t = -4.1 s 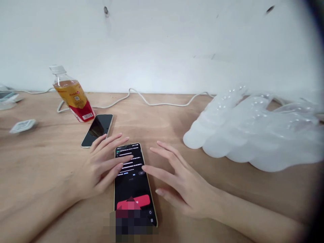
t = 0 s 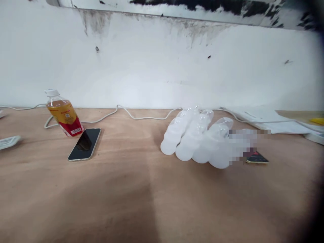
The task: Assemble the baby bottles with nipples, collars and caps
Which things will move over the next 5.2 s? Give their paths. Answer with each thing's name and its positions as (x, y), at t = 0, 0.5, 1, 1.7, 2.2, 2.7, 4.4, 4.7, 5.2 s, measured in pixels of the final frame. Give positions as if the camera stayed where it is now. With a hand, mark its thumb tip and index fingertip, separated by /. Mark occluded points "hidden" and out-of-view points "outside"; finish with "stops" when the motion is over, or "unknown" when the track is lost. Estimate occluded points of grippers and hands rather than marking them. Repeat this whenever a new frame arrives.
frosted baby bottle body: (171, 140) (171, 140) (171, 140) (125, 160) (114, 148) (128, 155) hidden (102, 125) (102, 125)
clear dome bottle cap: hidden hidden hidden (143, 135) (151, 131) (157, 128) stops
translucent screw collar ring: hidden hidden hidden hidden (108, 137) (134, 154) (138, 161) (138, 159) (130, 134)
clear silicone nipple: hidden hidden hidden hidden (107, 128) (145, 154) (138, 157) (139, 156) (139, 133)

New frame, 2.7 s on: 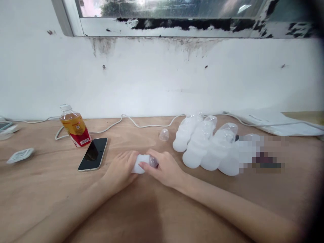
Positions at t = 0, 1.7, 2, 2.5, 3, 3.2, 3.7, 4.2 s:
frosted baby bottle body: (136, 164) hidden (111, 135) stops
frosted baby bottle body: (195, 152) (195, 152) (195, 152) (195, 152) (195, 152) (195, 152) (163, 173) (144, 166)
clear dome bottle cap: (207, 129) (207, 129) (207, 129) (207, 129) (207, 129) (207, 129) (185, 163) (161, 154)
translucent screw collar ring: (144, 163) (147, 170) (147, 167) (137, 142) stops
clear silicone nipple: (153, 162) (146, 165) (147, 165) (145, 142) stops
right hand: (139, 164)/(145, 164) (146, 169)/(145, 164) (147, 164)/(147, 165) (144, 140)/(145, 140) (143, 141)/(142, 134) (159, 145)/(157, 132) (172, 165)/(179, 155) (155, 160)/(155, 149)

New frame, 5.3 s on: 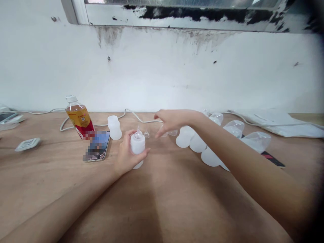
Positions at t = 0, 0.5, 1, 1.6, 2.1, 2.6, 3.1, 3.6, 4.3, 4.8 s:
frosted baby bottle body: (138, 155) (152, 169) (151, 168) (131, 126) (124, 127) stops
translucent screw collar ring: (138, 142) (161, 160) (162, 161) (162, 145) (154, 155) (154, 154) (152, 151) (152, 150) (150, 147) (150, 145)
clear silicone nipple: (138, 134) (161, 155) (168, 157) (161, 143) (152, 153) (152, 152) (149, 149) hidden hidden hidden
left hand: (147, 149)/(138, 133) (163, 178)/(165, 150) (162, 179)/(161, 156) (141, 135)/(137, 122) (128, 130)/(120, 120) (128, 131)/(122, 116) (156, 156)/(156, 144) (151, 154)/(151, 145) (149, 151)/(149, 142) (149, 150)/(150, 141)
right hand: (155, 137)/(155, 124) (159, 170)/(153, 158) (164, 165)/(162, 159) (155, 151)/(160, 143) (147, 157)/(151, 149) (150, 152)/(152, 149) (151, 146)/(151, 145) (157, 128)/(157, 123) (154, 131)/(154, 127) (148, 133)/(148, 132)

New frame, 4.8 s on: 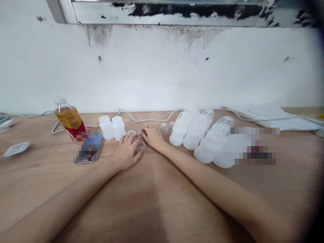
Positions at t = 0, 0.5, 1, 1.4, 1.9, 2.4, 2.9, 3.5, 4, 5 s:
frosted baby bottle body: (179, 132) (179, 132) (179, 132) (179, 132) (179, 132) (179, 132) (179, 132) (179, 132) (170, 142) (128, 154)
clear dome bottle cap: (184, 117) (184, 117) (184, 117) (184, 117) (184, 117) (184, 117) (184, 117) (184, 117) (175, 123) (178, 134)
translucent screw collar ring: (140, 145) hidden hidden hidden (142, 135) stops
translucent screw collar ring: hidden hidden hidden hidden hidden hidden hidden hidden (172, 132) (137, 152)
left hand: (142, 150)/(143, 141) (141, 138)/(142, 133) (151, 133)/(153, 128) (148, 133)/(151, 129) (157, 123)/(158, 119) (168, 126)/(171, 123) (173, 127)/(181, 126) (173, 112)/(179, 113) (176, 140)/(174, 128) (143, 162)/(141, 155)
right hand: (141, 133)/(142, 132) (149, 133)/(150, 131) (157, 133)/(154, 129) (156, 129)/(155, 132) (149, 162)/(146, 160) (149, 162)/(146, 161) (149, 163)/(147, 161) (149, 163)/(146, 162) (152, 188)/(151, 193) (167, 140)/(168, 130)

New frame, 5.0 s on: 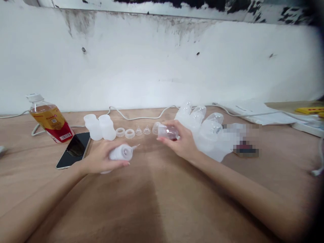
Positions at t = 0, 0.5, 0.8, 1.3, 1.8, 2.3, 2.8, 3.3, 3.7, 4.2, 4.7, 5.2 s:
frosted baby bottle body: (115, 155) (118, 153) (118, 154) (136, 163) (130, 161) (130, 161) (116, 158) (95, 140) (90, 138) stops
clear dome bottle cap: (167, 132) (153, 139) (160, 136) stops
translucent screw collar ring: (125, 153) (116, 141) (116, 141) (144, 161) (138, 159) (142, 156) (163, 128) (144, 156) (144, 157) (135, 154) (137, 152) (137, 151)
clear silicone nipple: (133, 148) (115, 134) (116, 135) (153, 160) hidden hidden hidden (144, 154) (144, 154) (136, 151) (138, 149) (140, 149)
left hand: (131, 164)/(130, 156) (124, 144)/(122, 142) (126, 146)/(122, 142) (139, 166)/(140, 157) unknown
right hand: (156, 139)/(158, 129) (152, 144)/(153, 128) (158, 140)/(161, 126) (140, 162)/(144, 159) (144, 165)/(136, 157) (148, 164)/(141, 166) (163, 138)/(154, 133) (144, 163)/(141, 149) (144, 159)/(142, 152) (140, 151)/(140, 154) (139, 147)/(136, 149) (142, 146)/(138, 149)

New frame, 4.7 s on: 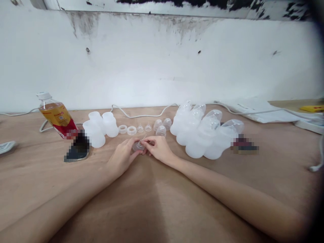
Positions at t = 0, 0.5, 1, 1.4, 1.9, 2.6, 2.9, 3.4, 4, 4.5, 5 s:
frosted baby bottle body: (178, 124) (178, 124) (178, 124) (178, 124) (178, 124) (178, 124) (179, 124) (171, 110) (123, 159) (132, 160) (127, 149)
clear dome bottle cap: (186, 107) (186, 107) (186, 107) (186, 107) (186, 107) (186, 107) (186, 108) (172, 86) (154, 162) (153, 155) hidden
translucent screw collar ring: (139, 147) (139, 146) (133, 140) (132, 137) stops
clear silicone nipple: (140, 144) (141, 144) (143, 139) (142, 134) stops
left hand: (140, 149)/(140, 142) (141, 150)/(141, 139) (134, 143)/(135, 140) (132, 141)/(134, 138) (131, 140)/(133, 135) (156, 131)/(159, 125) (186, 117)/(181, 105) (175, 101)/(172, 91) (148, 168)/(150, 157) (148, 166)/(143, 148) (141, 153)/(135, 137)
right hand: (140, 142)/(137, 144) (143, 141)/(139, 144) (142, 139)/(142, 138) (142, 134)/(142, 134) (142, 134)/(141, 134) (159, 156)/(156, 157) (160, 156)/(157, 157) (163, 150)/(163, 144) (148, 168)/(148, 154) (156, 161)/(153, 149) (174, 130)/(170, 129)

